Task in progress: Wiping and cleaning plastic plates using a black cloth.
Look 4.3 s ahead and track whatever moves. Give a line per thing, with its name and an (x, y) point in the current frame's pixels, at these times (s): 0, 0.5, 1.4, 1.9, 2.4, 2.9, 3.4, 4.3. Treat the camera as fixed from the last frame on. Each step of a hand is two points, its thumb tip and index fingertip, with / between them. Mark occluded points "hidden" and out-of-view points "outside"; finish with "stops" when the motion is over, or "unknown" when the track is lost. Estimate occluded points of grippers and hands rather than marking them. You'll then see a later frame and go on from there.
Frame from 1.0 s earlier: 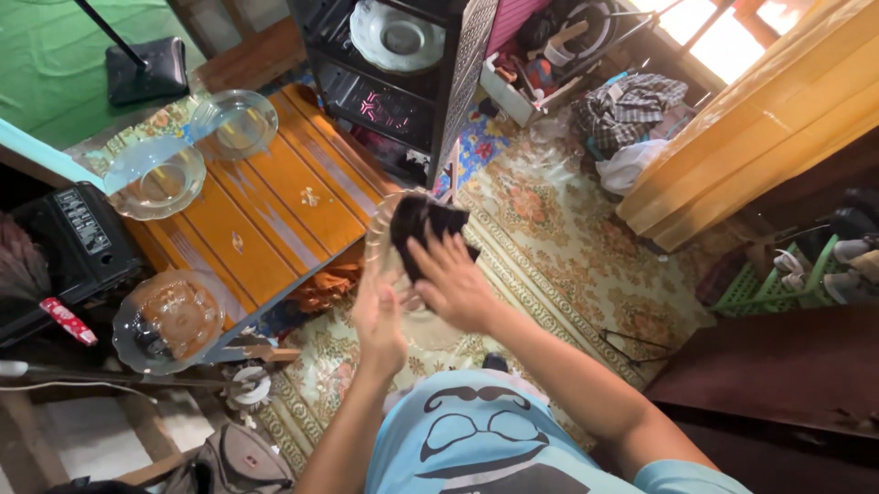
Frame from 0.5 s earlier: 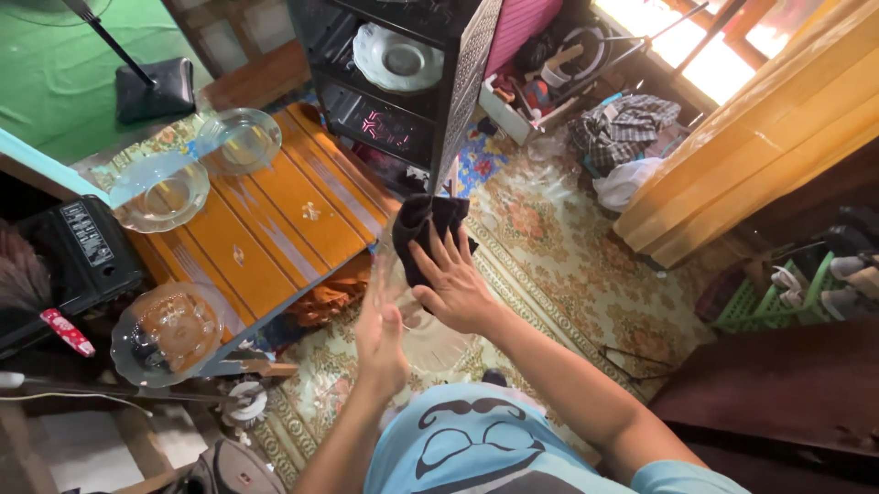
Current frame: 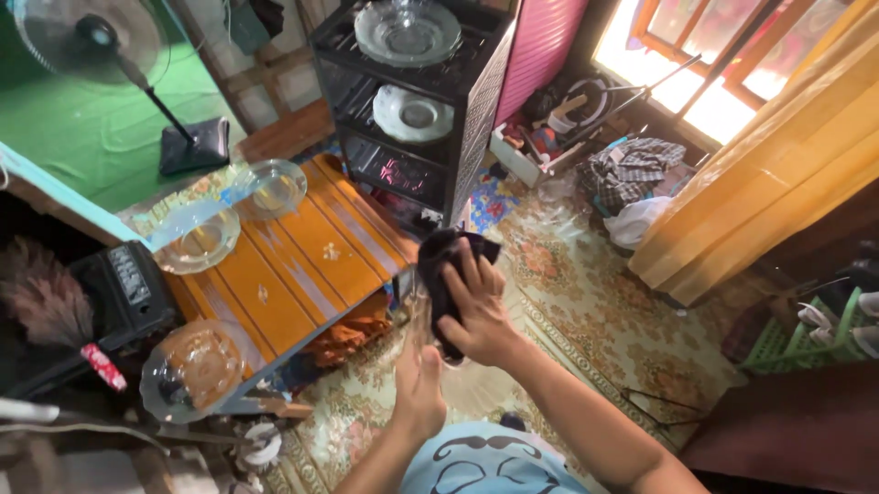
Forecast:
clear plastic plate: (459, 324) (480, 300) (417, 298) (431, 315) (479, 335) (485, 320) (440, 297) (437, 394)
black cloth: (449, 274) (457, 264) (436, 287) (453, 279) (503, 257) (482, 247) (421, 268) (473, 355)
left hand: (426, 347)/(427, 299) (442, 345)/(449, 304) (400, 351)/(390, 289) (414, 368)/(400, 303) (450, 365)/(445, 301) (441, 358)/(441, 282) (406, 348)/(391, 276) (358, 425)/(339, 350)
right hand: (443, 328)/(444, 271) (450, 328)/(446, 274) (431, 342)/(437, 289) (447, 324)/(444, 290) (472, 306)/(494, 261) (446, 313)/(462, 253) (413, 339)/(411, 271) (495, 379)/(489, 351)

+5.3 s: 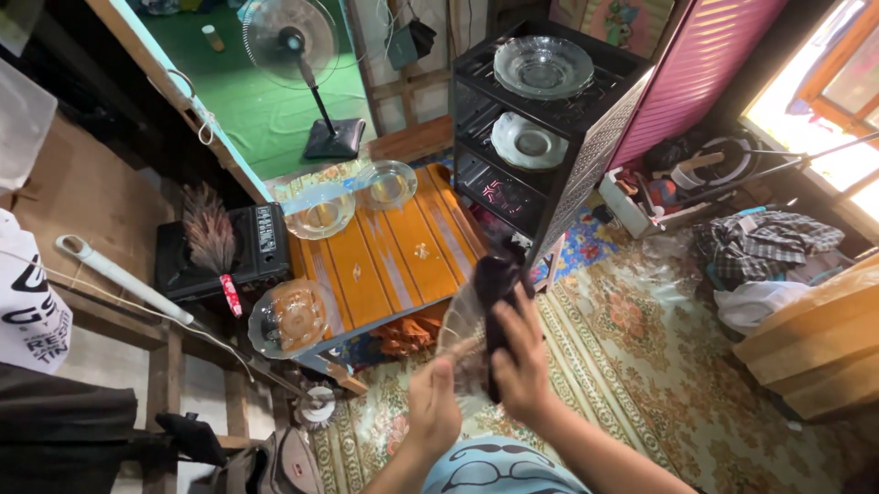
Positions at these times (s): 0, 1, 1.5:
clear plastic plate: (474, 329) (485, 314) (517, 322)
black cloth: (500, 302) (484, 322) (521, 326)
left hand: (447, 363)/(477, 352) (454, 358)/(482, 367) (493, 353)/(506, 355)
right hand: (500, 351)/(497, 309) (480, 377)/(478, 344) (499, 378)/(508, 345)

